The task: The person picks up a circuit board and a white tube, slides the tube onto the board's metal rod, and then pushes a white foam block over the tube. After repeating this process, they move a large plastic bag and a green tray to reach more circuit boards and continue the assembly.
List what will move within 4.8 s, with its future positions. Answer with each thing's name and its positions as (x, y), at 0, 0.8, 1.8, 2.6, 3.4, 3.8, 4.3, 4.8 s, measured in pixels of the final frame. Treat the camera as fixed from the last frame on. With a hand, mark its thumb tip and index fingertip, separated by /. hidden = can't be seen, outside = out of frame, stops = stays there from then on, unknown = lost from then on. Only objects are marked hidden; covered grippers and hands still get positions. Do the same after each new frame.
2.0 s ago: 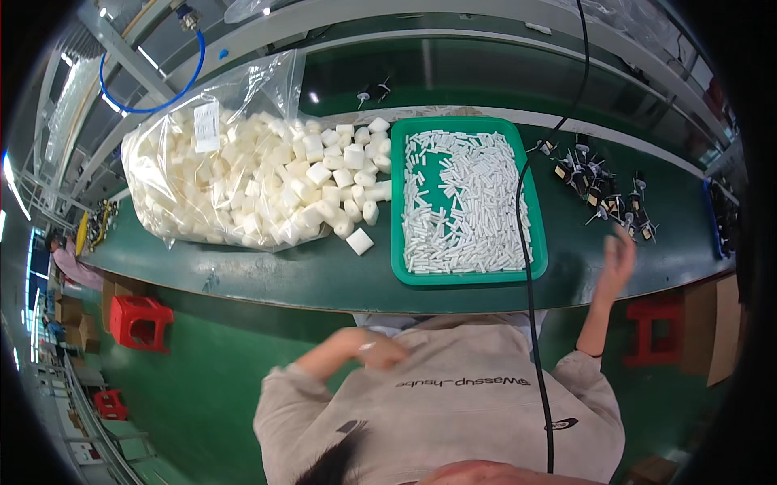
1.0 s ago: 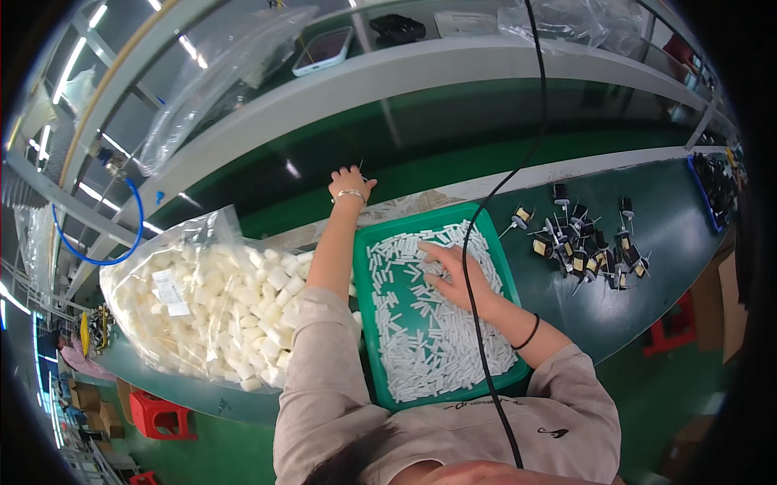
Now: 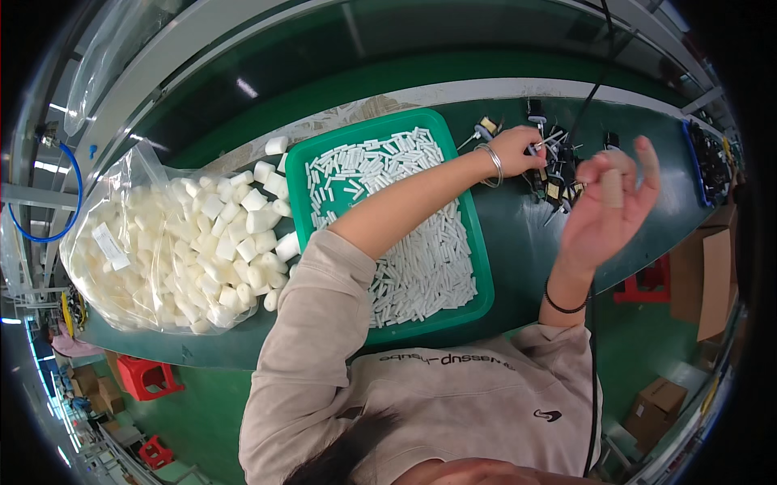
black circuit board with metal rod: (534, 148) (327, 194) (326, 193) (341, 203) (355, 216) (357, 216) (479, 196) (499, 192)
small white tube: hidden hidden (395, 173) (398, 185) (390, 195) (381, 206) (502, 196) (521, 211)
left hand: (545, 166)/(542, 154) (341, 163)/(329, 112) (350, 203)/(330, 163) (369, 212)/(344, 165) (361, 217)/(365, 196) (369, 223)/(368, 208) (471, 198)/(471, 187) (462, 239)/(487, 221)
right hand: (613, 168)/(641, 138) (424, 218)/(406, 193) (406, 172)/(401, 156) (392, 190)/(385, 179) (400, 192)/(397, 180) (399, 207)/(389, 196) (554, 184)/(546, 131) (589, 292)/(508, 212)

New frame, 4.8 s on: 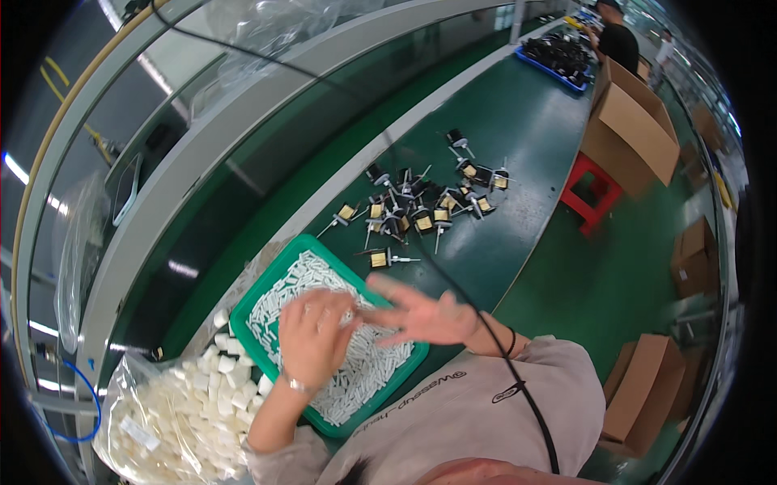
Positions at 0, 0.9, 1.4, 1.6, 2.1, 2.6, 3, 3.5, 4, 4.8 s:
left hand: (350, 318)/(351, 298) (367, 418)/(364, 425) (394, 414)/(372, 424) (366, 413)/(347, 425) (144, 148)/(136, 147) (319, 301)/(296, 305) (327, 384)/(316, 402) (336, 378)/(330, 391) (238, 421)/(214, 410) (307, 412)/(288, 404)
right hand: (451, 288)/(368, 279) (438, 434)/(370, 428) (474, 433)/(375, 419) (466, 422)/(383, 402) (351, 245)/(315, 205) (333, 262)/(292, 322) (393, 409)/(342, 415) (402, 409)/(359, 411) (419, 271)/(347, 298) (355, 365)/(321, 364)

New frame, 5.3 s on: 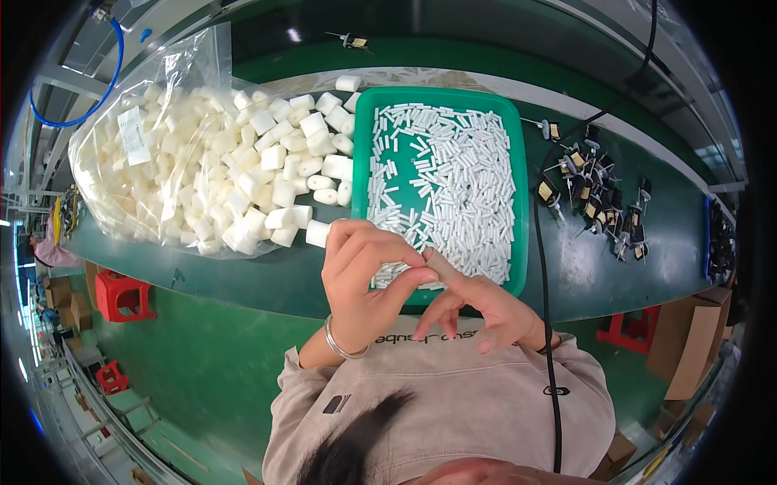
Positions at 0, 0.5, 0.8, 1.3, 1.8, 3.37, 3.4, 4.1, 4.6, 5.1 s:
left hand: (429, 265)/(416, 252) (428, 287)/(408, 281) (454, 294)/(430, 288) (467, 273)/(473, 256) (451, 272)/(469, 264) (465, 251)/(470, 245) (467, 248)/(475, 239) (434, 373)/(429, 349) (442, 348)/(418, 338) (427, 319)/(415, 318)
right hand: (465, 350)/(424, 244) (446, 315)/(417, 281) (449, 313)/(443, 285) (523, 278)/(502, 291) (490, 270)/(475, 279) (500, 254)/(479, 260) (497, 258)/(478, 265) (458, 378)/(430, 358) (459, 380)/(435, 351) (483, 342)/(473, 320)

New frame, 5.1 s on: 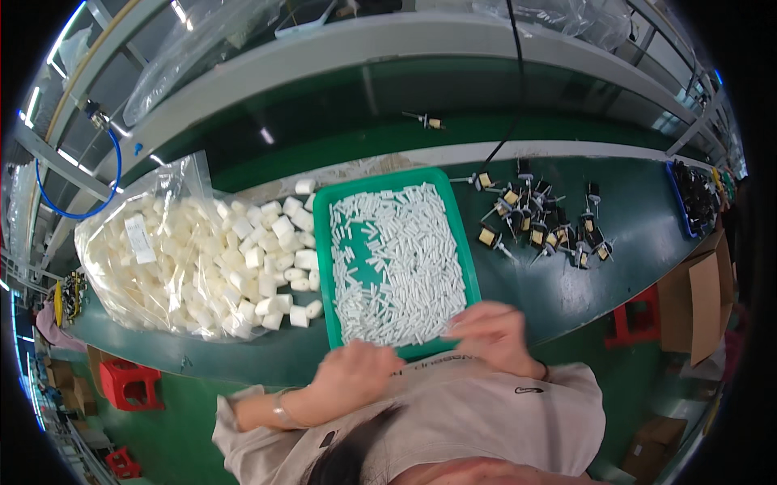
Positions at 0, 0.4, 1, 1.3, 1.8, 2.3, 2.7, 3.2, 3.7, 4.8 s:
black circuit board with metal rod: (432, 122) (432, 122) (432, 122) (432, 122) (432, 122) (479, 121) (465, 164) (431, 260) (440, 250) (388, 279)
left hand: (397, 368)/(383, 368) (353, 4)/outside (439, 306)/(412, 303) (333, 268)/(304, 272) (357, 5)/(339, 4) (269, 207)/(258, 178) (327, 313)/(318, 298) (331, 308)/(333, 295) (327, 306)/(330, 292) (380, 274)/(381, 263)
right hand: (448, 377)/(433, 360) (503, 135)/(509, 96) (412, 331)/(384, 258) (473, 328)/(440, 284) (522, 122)/(539, 145) (472, 127)/(474, 114) (456, 174)/(443, 145) (427, 258)/(431, 214) (444, 237)/(459, 197) (464, 224)/(450, 190)

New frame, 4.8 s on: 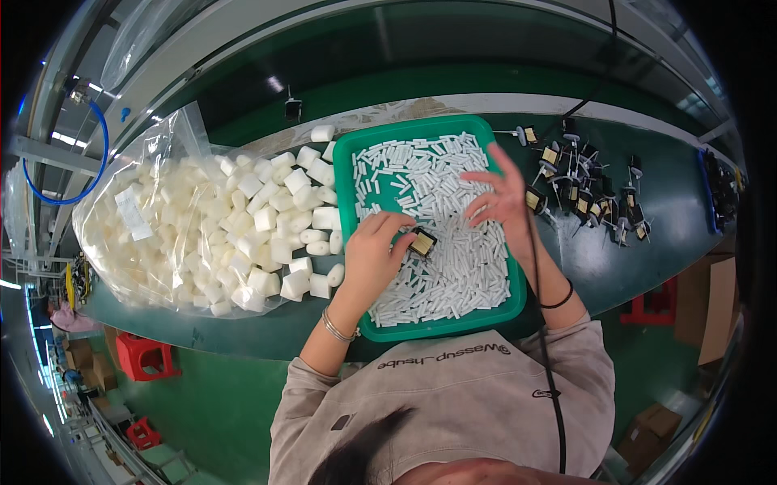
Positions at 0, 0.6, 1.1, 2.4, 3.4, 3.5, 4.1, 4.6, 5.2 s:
large plastic bag of foam blocks: (164, 218) (164, 218) (164, 218) (164, 218) (163, 235) (162, 238) (162, 239) (175, 241) (166, 235)
bunch of white foam blocks: (306, 216) (306, 216) (306, 216) (300, 217) (288, 260) (284, 263) (297, 286) (304, 262) (257, 229)
left hand: (411, 236)/(412, 223) (396, 250)/(395, 240) (310, 285)/(295, 273) (350, 298)/(311, 271) (227, 275)/(223, 276) (227, 282)/(227, 281) (253, 274)/(241, 271) (373, 302)/(355, 273) (264, 201)/(238, 191)
right hand: (518, 188)/(495, 144) (516, 160)/(530, 131) (406, 118)/(416, 81) (302, 152)/(309, 134) (274, 241)/(252, 197) (269, 241)/(246, 198) (213, 246)/(183, 230) (351, 239)/(283, 205) (297, 225)/(263, 178)

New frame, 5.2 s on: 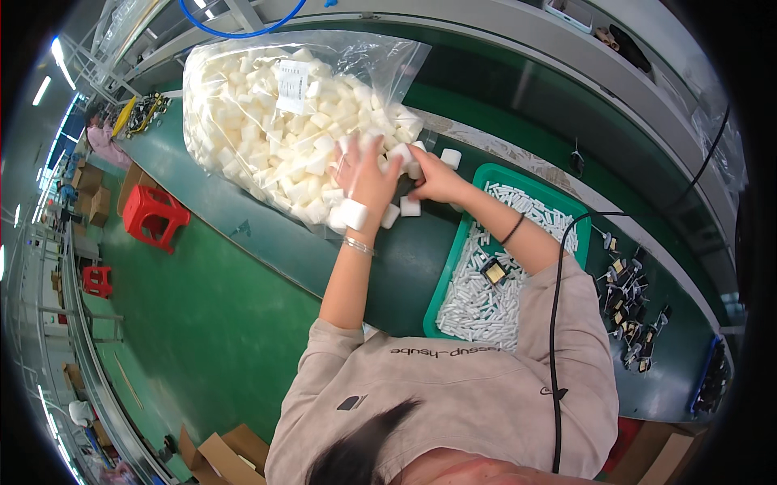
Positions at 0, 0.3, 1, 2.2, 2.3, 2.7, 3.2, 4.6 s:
bunch of white foam blocks: (388, 176) (378, 169) (386, 167) (418, 171) (418, 167) (402, 148) (382, 156) (381, 162)
left hand: (402, 158)/(386, 136) (358, 118)/(336, 111) (448, 138)/(428, 110) (443, 216)/(456, 179) (434, 224)/(439, 187) (387, 171)/(401, 148) (375, 166)/(365, 130) (358, 214)/(350, 219)
right hand: (411, 196)/(406, 140) (357, 158)/(357, 117) (440, 128)/(427, 111) (480, 194)/(481, 151) (452, 206)/(439, 142) (430, 175)/(418, 145) (353, 142)/(352, 112) (395, 117)/(410, 91)

